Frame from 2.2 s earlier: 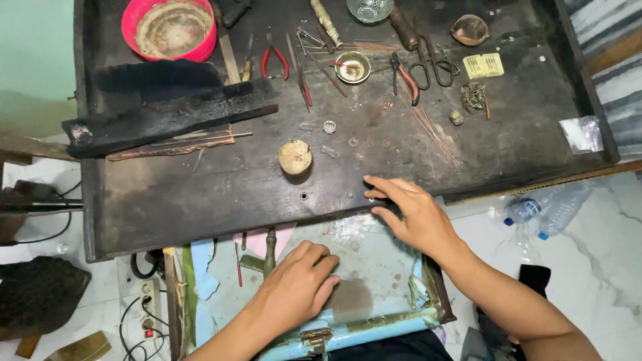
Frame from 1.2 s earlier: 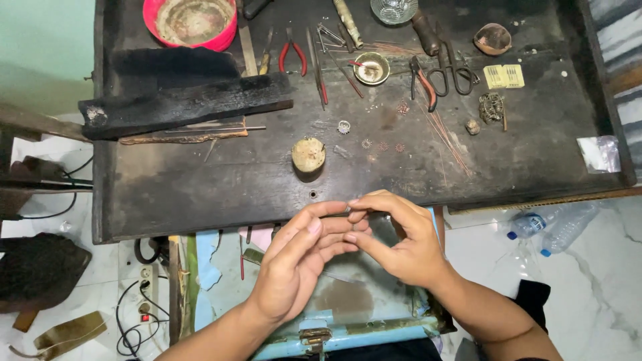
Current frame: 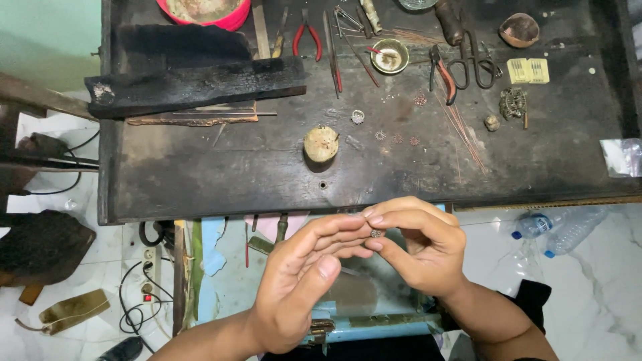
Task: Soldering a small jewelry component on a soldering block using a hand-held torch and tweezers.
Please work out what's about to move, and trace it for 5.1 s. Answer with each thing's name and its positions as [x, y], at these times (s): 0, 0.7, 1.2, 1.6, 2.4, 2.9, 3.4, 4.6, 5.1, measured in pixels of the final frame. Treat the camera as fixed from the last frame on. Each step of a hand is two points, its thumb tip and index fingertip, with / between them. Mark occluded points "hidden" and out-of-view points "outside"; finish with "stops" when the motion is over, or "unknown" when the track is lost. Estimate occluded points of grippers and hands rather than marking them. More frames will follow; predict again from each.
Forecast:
small silver jewelry component: [376, 233] [371, 218] [386, 205] [416, 170] [414, 175] [387, 184] [383, 185] hidden hidden
small green flux cup: [389, 56] [389, 56] [389, 56] [389, 56] [365, 44] [276, 178] [308, 188] hidden hidden
thin red-handled flux applicator: [377, 51] [377, 51] [377, 51] hidden hidden hidden [305, 185] hidden hidden
left hand: [334, 260]/[360, 220] [329, 236]/[355, 203] [356, 221]/[370, 190] [384, 80]/[384, 38] [365, 74]/[367, 19] [279, 207]/[273, 149] [315, 211]/[303, 165] unknown
right hand: [369, 237]/[375, 223] [369, 228]/[375, 207] [385, 213]/[389, 201] [412, 177]/[417, 167] [413, 184]/[414, 170] [388, 191]/[387, 173] [383, 193]/[382, 176] [447, 163]/[450, 148] [463, 158]/[468, 143]

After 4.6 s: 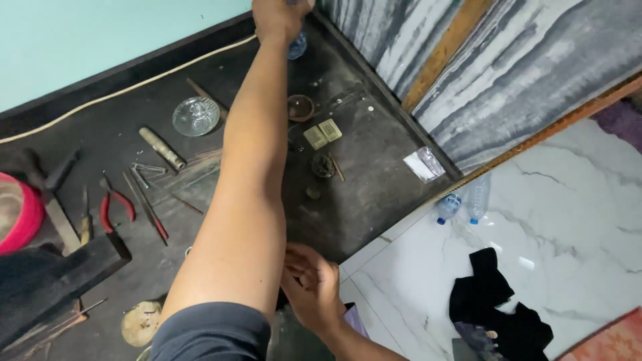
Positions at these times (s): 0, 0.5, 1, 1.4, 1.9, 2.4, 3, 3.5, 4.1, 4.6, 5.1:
small silver jewelry component: hidden hidden [295, 251] [278, 276] [247, 298] [246, 299] [245, 298] [245, 293] [257, 279] [253, 288] [204, 319]
plastic water bottle with blue label: hidden [319, 7] [203, 149] outside outside outside outside outside outside [6, 181] hidden
right hand: [275, 264]/[279, 243] [288, 252]/[292, 231] [291, 261]/[294, 244] [276, 288]/[279, 268] [247, 308]/[247, 290] [246, 310]/[246, 293] [246, 310]/[244, 292] [244, 306]/[243, 287] [255, 292]/[256, 271] [252, 300]/[250, 279] [205, 333]/[202, 309]

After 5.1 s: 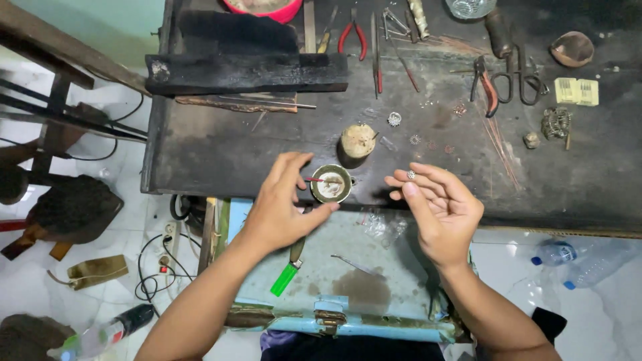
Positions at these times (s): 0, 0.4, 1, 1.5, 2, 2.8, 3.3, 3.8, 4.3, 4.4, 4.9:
small silver jewelry component: [411, 174] [405, 175] [403, 175] [400, 176] [398, 177] [395, 180] [394, 179] [392, 179] [391, 179] [391, 181] [385, 187]
small green flux cup: [331, 185] [326, 180] [326, 181] [326, 181] [314, 163] [315, 148] [317, 151] [319, 155] [320, 172] [320, 181] [313, 184]
thin red-handled flux applicator: [317, 180] [317, 180] [307, 178] [287, 163] hidden hidden hidden hidden hidden hidden hidden
left hand: [330, 207]/[310, 157] [331, 204]/[316, 161] [293, 181]/[296, 181] [281, 172]/[274, 162] [326, 181]/[301, 148] [332, 165]/[299, 137] [335, 168]/[302, 141] [334, 167]/[302, 142] [333, 192]/[307, 160] [333, 196]/[308, 164] [322, 203]/[303, 170]
right hand: [407, 186]/[413, 166] [403, 185]/[407, 167] [399, 184]/[402, 167] [398, 184]/[401, 167] [395, 186]/[398, 169] [392, 190]/[395, 171] [392, 190]/[395, 171] [390, 191]/[393, 172] [389, 190]/[391, 172] [389, 190]/[391, 172] [383, 197]/[384, 178]

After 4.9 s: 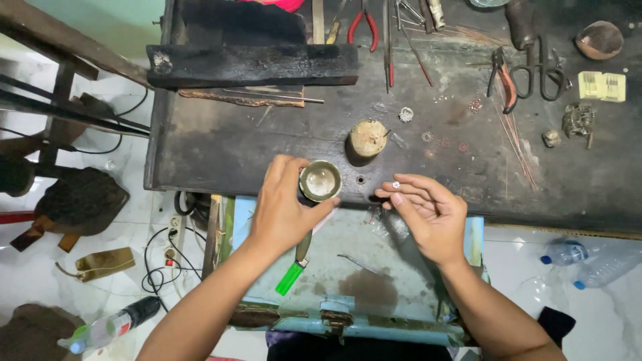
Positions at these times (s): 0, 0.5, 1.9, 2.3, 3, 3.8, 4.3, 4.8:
small silver jewelry component: [396, 186] [388, 190] [391, 187] [390, 183] [385, 182] [381, 182] [383, 187] [383, 190]
thin red-handled flux applicator: hidden [288, 162] [309, 176] [311, 179] [313, 176] [311, 177] [352, 186] [355, 187]
left hand: [330, 201]/[310, 167] [277, 171]/[270, 161] [301, 178]/[306, 174] [305, 179]/[309, 178] [306, 177]/[309, 176] [308, 178]/[311, 177] [339, 184]/[348, 186] [341, 184]/[347, 188]
right hand: [394, 195]/[395, 176] [387, 199]/[388, 184] [389, 195]/[391, 181] [389, 191]/[392, 177] [381, 190]/[385, 176] [377, 189]/[380, 175] [380, 194]/[383, 180] [380, 197]/[383, 185]

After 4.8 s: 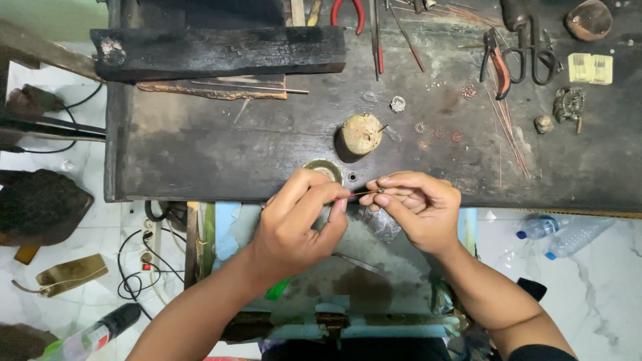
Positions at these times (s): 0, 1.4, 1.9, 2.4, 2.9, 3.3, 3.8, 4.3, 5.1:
thin red-handled flux applicator: [356, 195] [326, 187] [304, 175] [305, 176] [341, 202] [345, 199] [344, 199] [343, 198] [305, 176]
left hand: [340, 193]/[347, 196] [321, 189]/[329, 190] [292, 176]/[295, 173] [296, 178]/[299, 176] [325, 203]/[334, 203] [330, 199]/[339, 200] [331, 199]/[340, 200] [329, 199]/[337, 199] [294, 177]/[297, 177]

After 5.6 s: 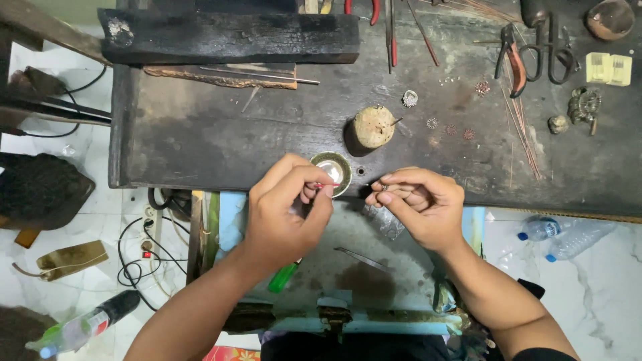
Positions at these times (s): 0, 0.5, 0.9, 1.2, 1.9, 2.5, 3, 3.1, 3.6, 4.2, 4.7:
small silver jewelry component: [384, 189] [383, 191] [383, 191] [383, 191] [384, 190] [385, 189] [385, 185] [390, 179] [435, 107] [471, 131] [518, 177]
thin red-handled flux applicator: [328, 186] [355, 193] [356, 192] [356, 191] [357, 193] [354, 192] [317, 170] [317, 169] [313, 175] stops
long black charcoal soldering block: [229, 38] [229, 38] [229, 38] [229, 38] [229, 38] [229, 38] [229, 38] [229, 38] [229, 38] [238, 38] [241, 11]
left hand: [326, 185]/[332, 186] [340, 192]/[349, 194] [343, 192]/[351, 194] [340, 192]/[350, 192] [342, 194]/[352, 193] [338, 194]/[347, 194] [306, 170]/[307, 165] [306, 172]/[304, 162] [266, 137]/[256, 108] [249, 62]/[253, 2] [259, 37]/outside
right hand: [381, 196]/[384, 181] [380, 197]/[383, 184] [380, 197]/[382, 183] [380, 197]/[381, 183] [382, 198]/[384, 182] [386, 194]/[381, 183] [384, 188]/[384, 174] [391, 184]/[390, 169] [431, 115]/[436, 105] [465, 143]/[473, 124] [512, 185]/[521, 170]

